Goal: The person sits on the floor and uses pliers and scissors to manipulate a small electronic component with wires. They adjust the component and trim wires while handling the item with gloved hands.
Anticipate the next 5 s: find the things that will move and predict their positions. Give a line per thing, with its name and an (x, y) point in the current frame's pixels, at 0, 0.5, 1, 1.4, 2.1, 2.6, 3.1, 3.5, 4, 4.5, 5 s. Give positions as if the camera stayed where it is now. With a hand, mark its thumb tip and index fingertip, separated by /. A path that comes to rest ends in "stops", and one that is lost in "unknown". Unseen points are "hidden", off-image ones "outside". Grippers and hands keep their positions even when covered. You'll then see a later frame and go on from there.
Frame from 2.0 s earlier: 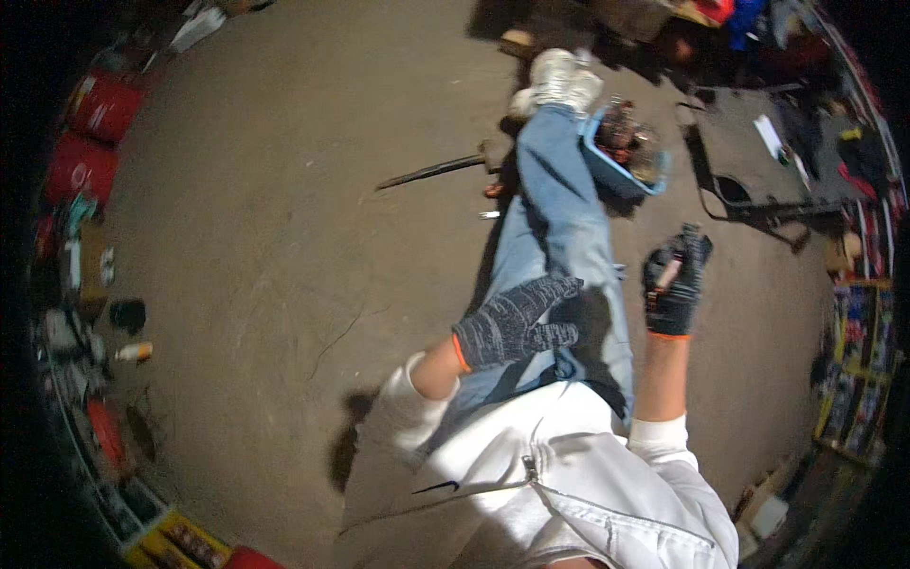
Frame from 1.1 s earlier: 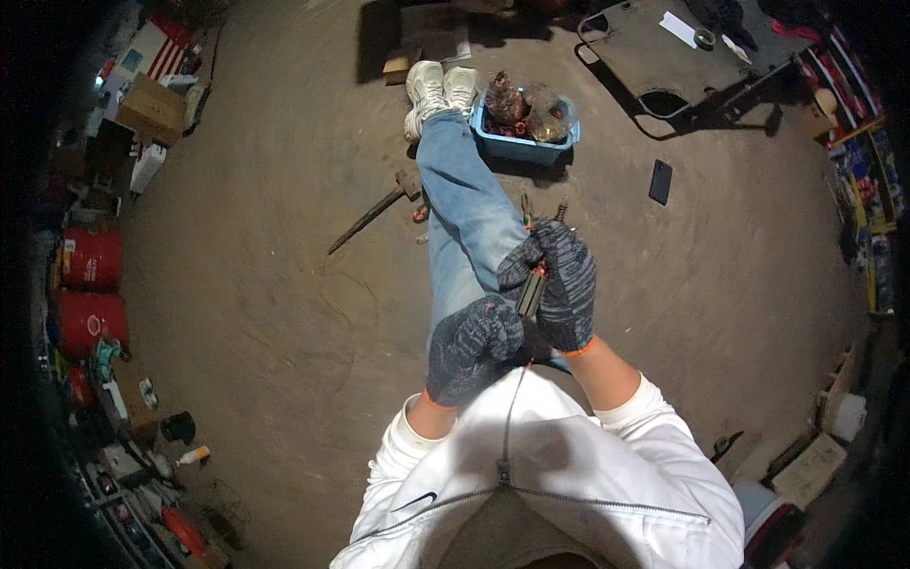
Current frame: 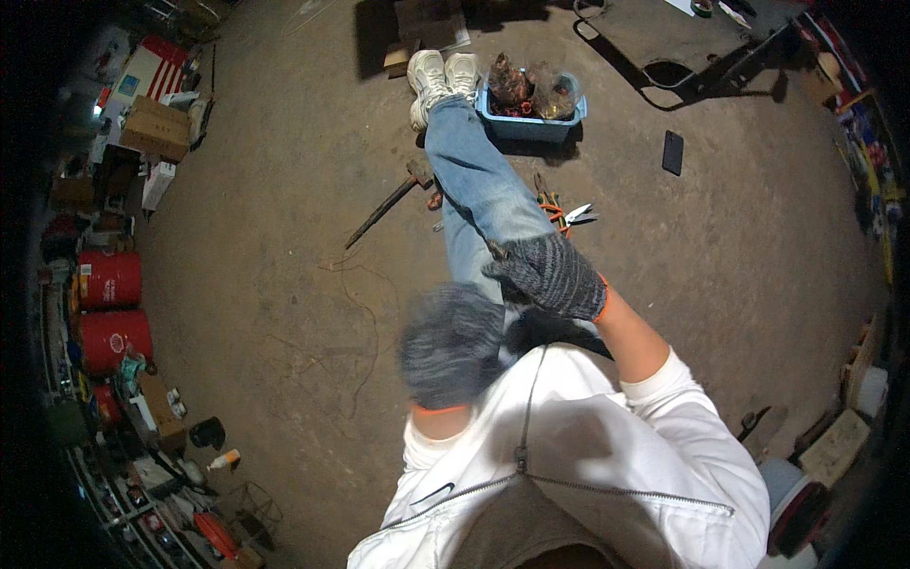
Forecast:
small motor rotor with copper windings: (509, 279) (549, 275) (570, 255) (584, 241) (540, 258) (554, 219) (526, 253) (520, 283) (500, 310) (543, 287) (522, 274)
thin copper wire: (486, 292) (487, 279) (437, 296) (359, 275) (338, 307) (349, 297) (518, 285) (467, 287) (454, 292) (490, 275) (475, 271)
left hand: (478, 322)/(482, 302) (428, 281)/(439, 286) (363, 311)/(388, 329) (312, 284)/(326, 312) (288, 337)/(304, 359) (321, 323)/(295, 313) (525, 323)/(528, 301) (450, 299)/(451, 296) (433, 284)/(437, 285) (459, 280)/(464, 276) (451, 285)/(454, 271)
right hand: (506, 293)/(488, 266) (559, 211)/(529, 231) (532, 243)/(516, 227) (604, 195)/(590, 209) (531, 231)/(516, 207) (567, 170)/(546, 196) (520, 224)/(509, 201) (499, 271)/(483, 253) (485, 320)/(447, 283) (521, 275)/(512, 239) (515, 248)/(496, 244)

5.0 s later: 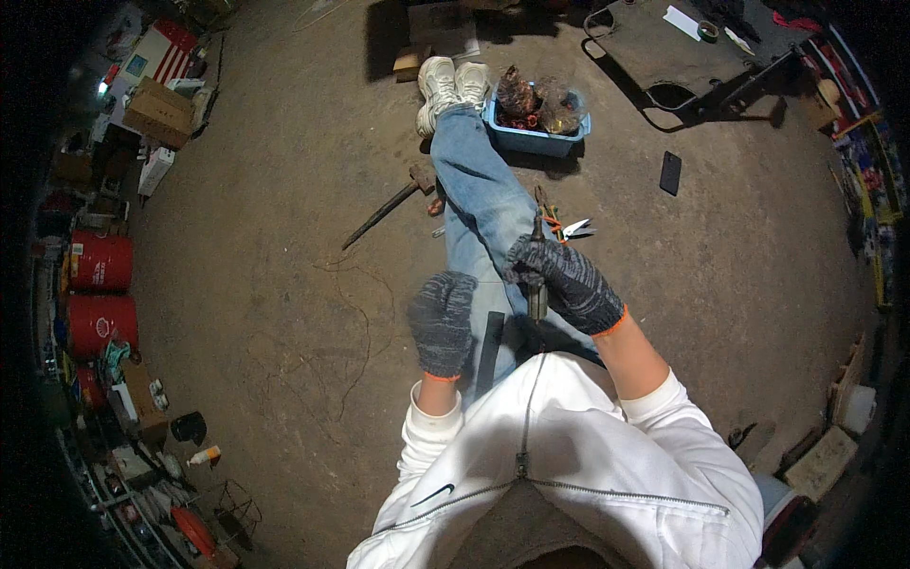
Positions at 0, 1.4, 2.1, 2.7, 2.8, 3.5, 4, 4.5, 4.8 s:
small motor rotor with copper windings: (537, 287) (560, 265) (553, 257) (557, 273) (560, 287) (543, 309) (542, 315) (518, 287) (525, 304)
thin copper wire: (491, 282) (391, 280) (546, 289) (548, 310) (546, 322) (525, 328) (530, 349) (509, 326) (526, 338)
left hand: (465, 294)/(468, 281) (400, 286)/(374, 260) (537, 317)/(542, 294) (534, 336)/(540, 318) (526, 345)/(535, 329) (525, 335)/(525, 327) (529, 358)/(528, 353) (518, 348)/(523, 335) (535, 357)/(543, 344)
right hand: (533, 261)/(513, 257) (544, 241)/(543, 232) (554, 214)/(540, 217) (548, 222)/(536, 243) (550, 227)/(541, 257) (523, 246)/(519, 275) (524, 254)/(520, 258) (534, 230)/(493, 249) (544, 225)/(487, 255)

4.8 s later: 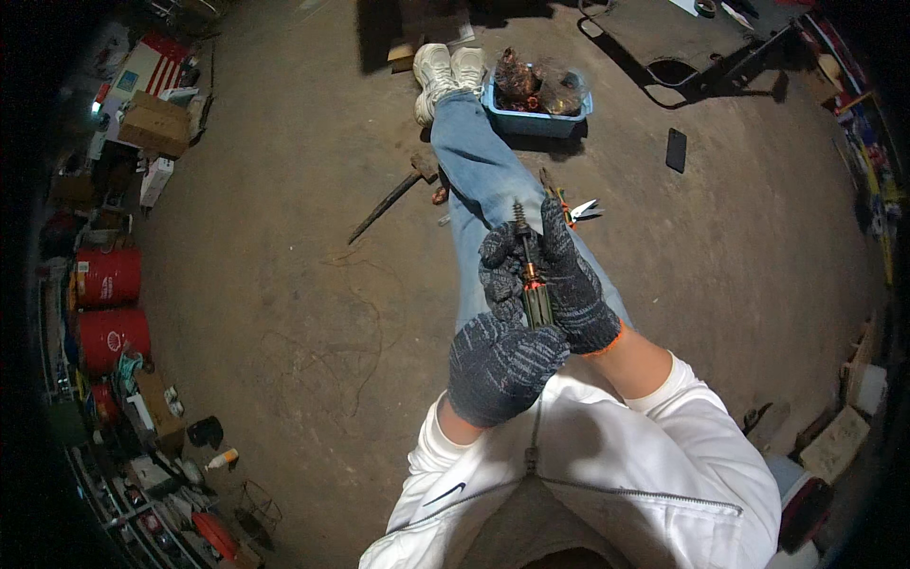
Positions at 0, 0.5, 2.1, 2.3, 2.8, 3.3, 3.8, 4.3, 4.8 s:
small motor rotor with copper windings: (535, 292) (539, 298) (514, 279) (513, 281) (503, 277) (509, 300) (558, 253) (543, 268) (541, 275)
thin copper wire: (537, 327) (544, 334) (503, 313) (505, 316) (495, 310) (489, 299) (492, 327) (506, 309) (484, 304)
left hand: (547, 347)/(556, 332) (555, 354)/(563, 347) (513, 330)/(505, 332) (516, 326)/(506, 331) (500, 321)/(491, 318) (495, 322)/(489, 316) (426, 380)/(437, 358) (476, 343)/(463, 329) (421, 316)/(453, 332)
right hand: (550, 207)/(492, 242) (559, 210)/(507, 249) (504, 252)/(493, 222) (499, 237)/(478, 220) (512, 224)/(489, 234) (496, 298)/(472, 274) (564, 200)/(551, 236) (557, 208)/(530, 246) (566, 206)/(528, 231)

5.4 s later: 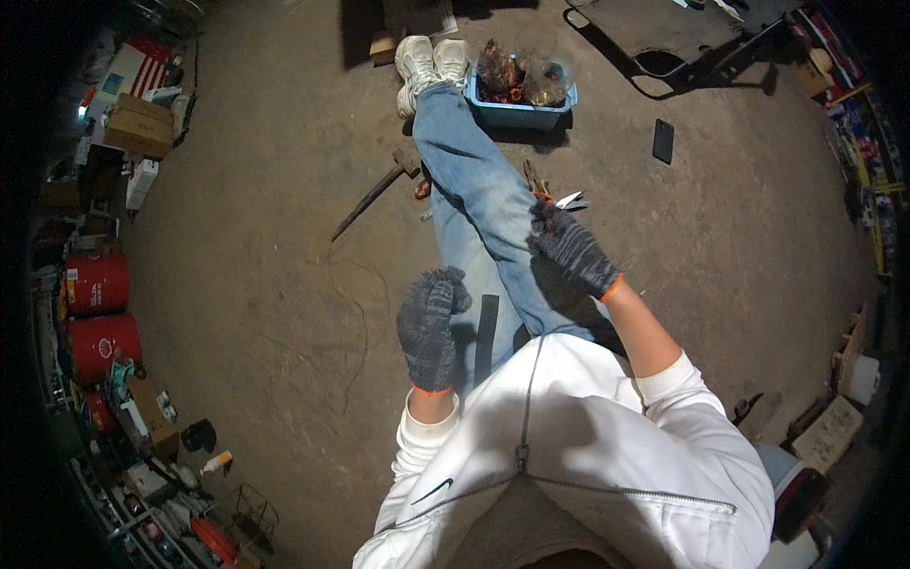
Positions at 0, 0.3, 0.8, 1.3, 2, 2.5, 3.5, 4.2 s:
small motor rotor with copper windings: (546, 228) (510, 258) (618, 203) (592, 235) stops
thin copper wire: (476, 270) (469, 278) (460, 270) (472, 269) (494, 258) (483, 256) (484, 277) (501, 279)
left hand: (445, 291)/(457, 287) (454, 298)/(460, 286) (468, 290)/(470, 270) (471, 287)/(479, 274) (476, 280)/(479, 269) (475, 275)/(472, 258) (468, 287)/(470, 279) (481, 283)/(486, 268)
right hand: (539, 232)/(535, 216) (521, 270)/(508, 248) (605, 218)/(611, 206) (606, 221)/(607, 216) (532, 270)/(520, 247) (511, 281)/(501, 270) (527, 225)/(488, 283) (516, 304)/(496, 308)

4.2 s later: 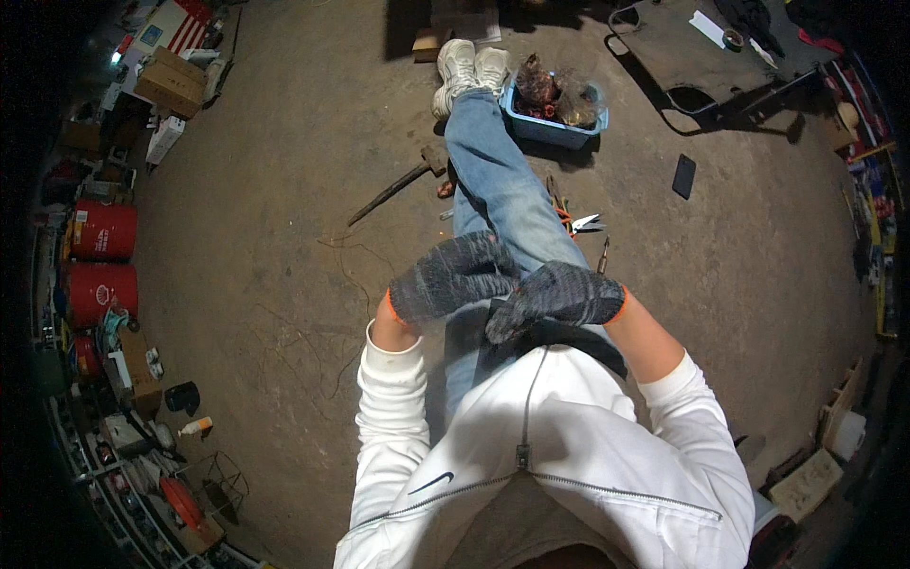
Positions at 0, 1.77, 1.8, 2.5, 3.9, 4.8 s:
thin copper wire: (518, 282) (522, 257) (523, 245) (533, 226) (538, 237) (544, 232)
left hand: (499, 282)/(505, 269) (505, 259)/(507, 245) (507, 267)/(510, 256) (547, 270)/(545, 247) (527, 266)/(532, 256) (553, 294)/(554, 274)
right hand: (528, 307)/(508, 309) (525, 286)/(497, 254) (527, 276)/(501, 241) (569, 226)/(526, 190) (522, 252)/(516, 200) (535, 254)/(534, 199)

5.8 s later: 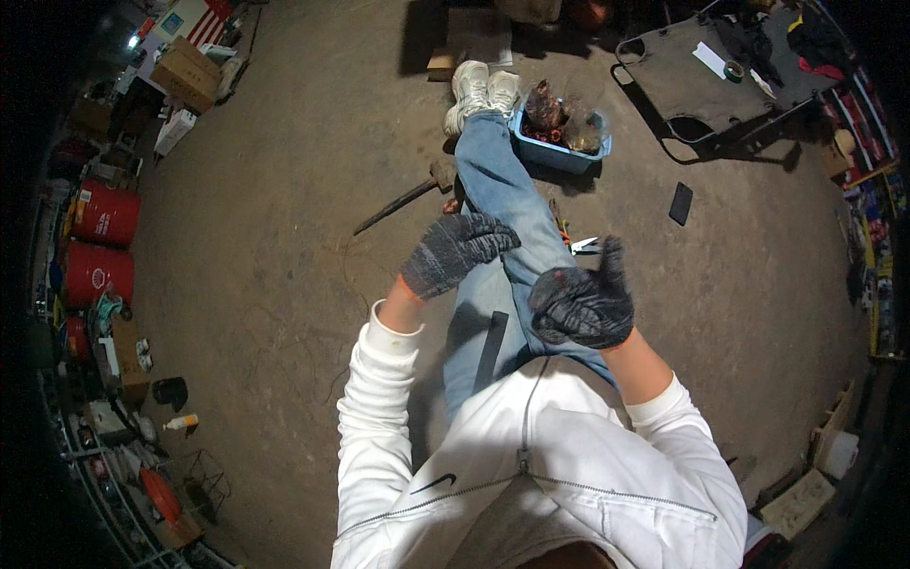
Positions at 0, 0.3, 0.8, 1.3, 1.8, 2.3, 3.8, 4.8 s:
thin copper wire: (546, 277) (586, 225) (573, 277) (547, 290) (555, 295) (534, 287) (541, 260) (584, 253)
left hand: (504, 247)/(511, 243) (518, 299)/(526, 280) (511, 256)/(515, 247) (509, 270)/(516, 262) (501, 268)/(511, 256) (505, 284)/(514, 273) (503, 280)/(519, 268) (530, 260)/(535, 255)
right hand: (608, 244)/(549, 274) (629, 225)/(566, 193) (634, 241)/(577, 261) (541, 327)/(524, 295) (573, 307)/(551, 279) (528, 322)/(540, 300) (531, 293)/(506, 242) (632, 214)/(553, 218)

